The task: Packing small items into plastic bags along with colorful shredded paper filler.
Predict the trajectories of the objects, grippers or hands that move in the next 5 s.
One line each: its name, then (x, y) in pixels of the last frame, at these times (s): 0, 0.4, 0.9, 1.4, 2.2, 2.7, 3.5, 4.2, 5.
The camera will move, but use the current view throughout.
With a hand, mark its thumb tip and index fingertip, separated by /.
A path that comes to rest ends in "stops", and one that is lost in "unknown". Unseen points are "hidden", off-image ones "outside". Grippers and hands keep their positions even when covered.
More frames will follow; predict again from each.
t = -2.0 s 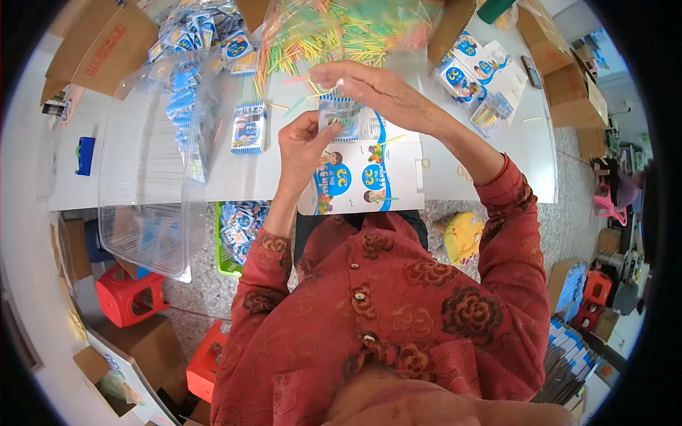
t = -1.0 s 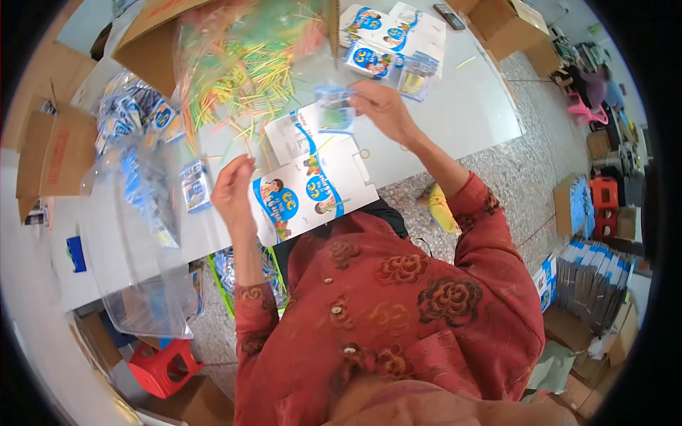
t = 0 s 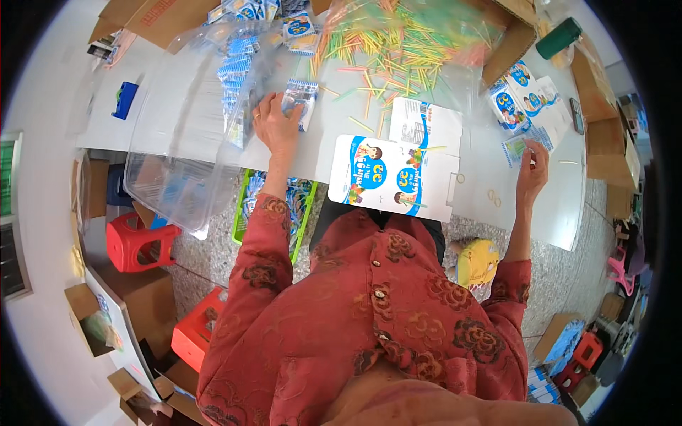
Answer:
small blue-striped plastic bag: (300, 103) (301, 102) (303, 97) (375, 140) (375, 148) (360, 131) (359, 127) (384, 131) (397, 133)
bunch of green and yellow sticks: hidden hidden hidden hidden hidden hidden (406, 48) (424, 86) (422, 96)
left hand: (297, 109)/(280, 95) (291, 102)/(285, 104) (294, 102)/(293, 103) (366, 147)/(363, 148) (369, 156)/(362, 153) (355, 146)/(352, 143) (356, 145)/(352, 142) (373, 146)/(369, 143) (388, 140)/(383, 136)
right hand: (527, 151)/(528, 142) (462, 133)/(457, 127) (408, 119)/(405, 104) (380, 133)/(385, 127) (382, 158)/(387, 152) (416, 72)/(415, 64) (412, 58)/(407, 51) (414, 92)/(417, 80) (404, 116)/(401, 109)

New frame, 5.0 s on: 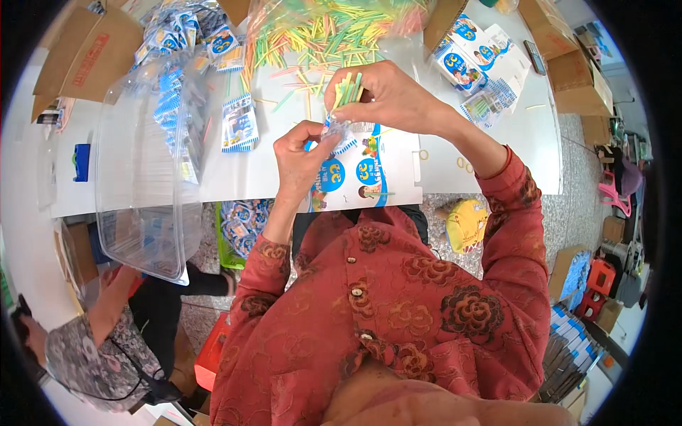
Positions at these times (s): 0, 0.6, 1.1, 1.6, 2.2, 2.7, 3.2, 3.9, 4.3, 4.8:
small blue-striped plastic bag: (337, 134) (330, 121) (330, 133) (377, 146) (482, 106) (483, 108) (478, 111) stops
small blue-striped plastic bag: (239, 124) (239, 124) (239, 124) (239, 124) (239, 124) (239, 124) (233, 125) (262, 133) (270, 148) (260, 155)
bunch of green and yellow sticks: (346, 94) (330, 119) (331, 140) (373, 157) (480, 108) (479, 109) (476, 115) stops
left hand: (335, 138)/(329, 135) (332, 131)/(331, 126) (313, 126)/(319, 121) (358, 151)/(355, 144) (249, 130)/(235, 121) (252, 123)/(226, 118) (227, 127)/(216, 125) (248, 135)/(249, 135) (278, 145)/(270, 156) (284, 146)/(278, 139)
right hand: (340, 112)/(336, 105) (335, 87)/(319, 83) (353, 106)/(349, 103) (370, 146)/(363, 131) (488, 102)/(494, 103) (499, 108)/(508, 96) (436, 110)/(430, 100) (286, 111)/(291, 100) (289, 128)/(298, 117) (302, 135)/(292, 117)

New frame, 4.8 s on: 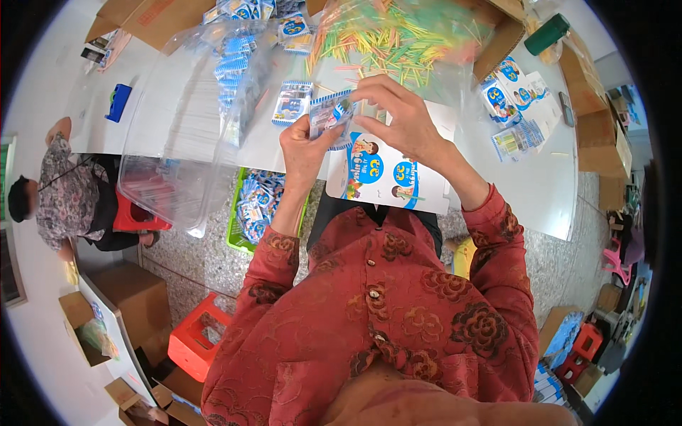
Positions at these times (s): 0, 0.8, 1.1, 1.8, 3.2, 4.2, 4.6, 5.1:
small blue-striped plastic bag: (331, 116) (356, 130) (350, 127) (330, 109) (341, 116) (390, 100) (385, 95) (386, 89)
small blue-striped plastic bag: hidden hidden hidden (346, 136) (345, 143) (388, 121) hidden hidden
bunch of yellow, orange and green sticks: hidden hidden hidden hidden (406, 55) (450, 71) (425, 92) (414, 67)
left hand: (339, 128)/(334, 120) (361, 149)/(355, 141) (354, 148)/(350, 137) (341, 136)/(336, 123) (342, 143)/(338, 128) (381, 125)/(380, 113) (383, 121)/(382, 107) (383, 112)/(381, 99)
right hand: (362, 119)/(358, 100) (371, 142)/(370, 133) (365, 141)/(366, 133) (416, 69)/(404, 55) (403, 61)/(404, 58) (427, 73)/(427, 64) (409, 94)/(409, 85) (401, 77)/(402, 74)

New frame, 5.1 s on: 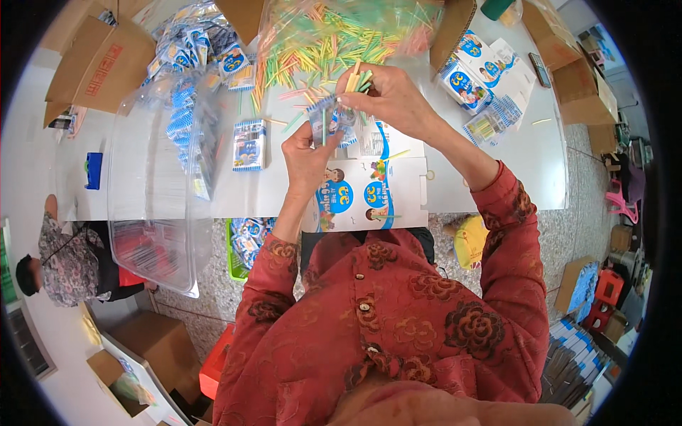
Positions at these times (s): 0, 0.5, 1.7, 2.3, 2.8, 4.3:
small blue-striped plastic bag: (328, 120) (327, 111) (319, 106) (271, 116) (282, 123) (301, 122)
bunch of yellow, orange and green sticks: (357, 82) (349, 68) (324, 103) (277, 111) (289, 118) (304, 128)
left hand: (338, 135)/(334, 121) (334, 123)/(330, 111) (328, 122)/(323, 109) (287, 131)/(280, 118) (295, 139)/(287, 124) (310, 139)/(304, 123)
right hand: (344, 99)/(345, 93) (338, 82)/(338, 77) (338, 61)/(325, 52) (365, 95)/(346, 87) (349, 100)/(343, 97) (317, 107)/(310, 97)

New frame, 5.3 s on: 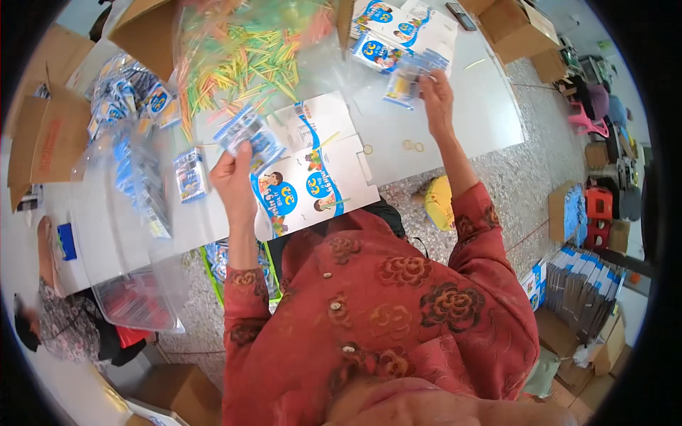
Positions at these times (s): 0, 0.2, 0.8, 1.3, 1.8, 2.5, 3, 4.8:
small blue-striped plastic bag: (252, 138) (268, 136) (290, 156) (261, 162) (269, 172) (224, 180) (217, 196) (231, 175)
bunch of pink and green sticks: hidden hidden hidden hidden hidden hidden (232, 101) (258, 93)
left hand: (242, 147)/(247, 140) (262, 142)/(267, 135) (286, 166)/(288, 162) (270, 172)/(266, 174) (273, 182)/(266, 184) (238, 190)/(235, 191) (228, 200)/(224, 200) (243, 185)/(237, 186)
right hand: (419, 79)/(418, 77) (426, 80)/(428, 74) (291, 148)/(289, 137) (269, 152)/(254, 136) (278, 180)/(268, 168) (247, 121)/(239, 108) (253, 106)/(229, 99) (252, 97)/(254, 95)

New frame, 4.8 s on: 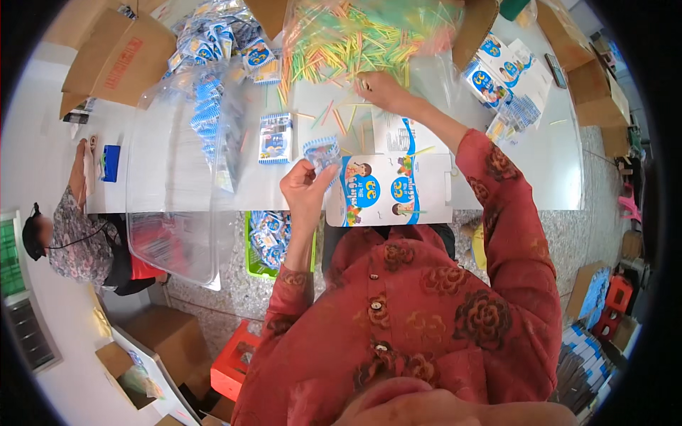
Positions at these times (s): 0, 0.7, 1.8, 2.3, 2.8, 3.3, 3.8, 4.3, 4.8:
small blue-striped plastic bag: (323, 155) (358, 130) (352, 113) (328, 113) (283, 143) (293, 145) (316, 144) (328, 141) (355, 133)
bunch of pink and green sticks: (362, 85) (398, 67) (357, 97) (328, 114) (283, 145) (293, 147) (315, 147) (328, 143) (355, 135)
small bunch of green and yellow sticks: hidden hidden hidden hidden hidden hidden hidden (384, 77) (400, 66)
left hand: (331, 168)/(325, 168) (360, 145)/(356, 142) (357, 130)/(352, 128) (335, 131)/(332, 125) (296, 154)/(290, 146) (305, 157)/(302, 150) (323, 156)/(319, 146) (335, 156)/(332, 145) (356, 150)/(354, 145)
right hand: (355, 87)/(357, 86) (381, 77)/(376, 78) (353, 71)/(341, 82) (341, 85)/(326, 66) (348, 147)/(335, 149) (369, 83)/(369, 79) (388, 90)/(392, 76) (392, 88)/(387, 84) (396, 74)/(390, 64)

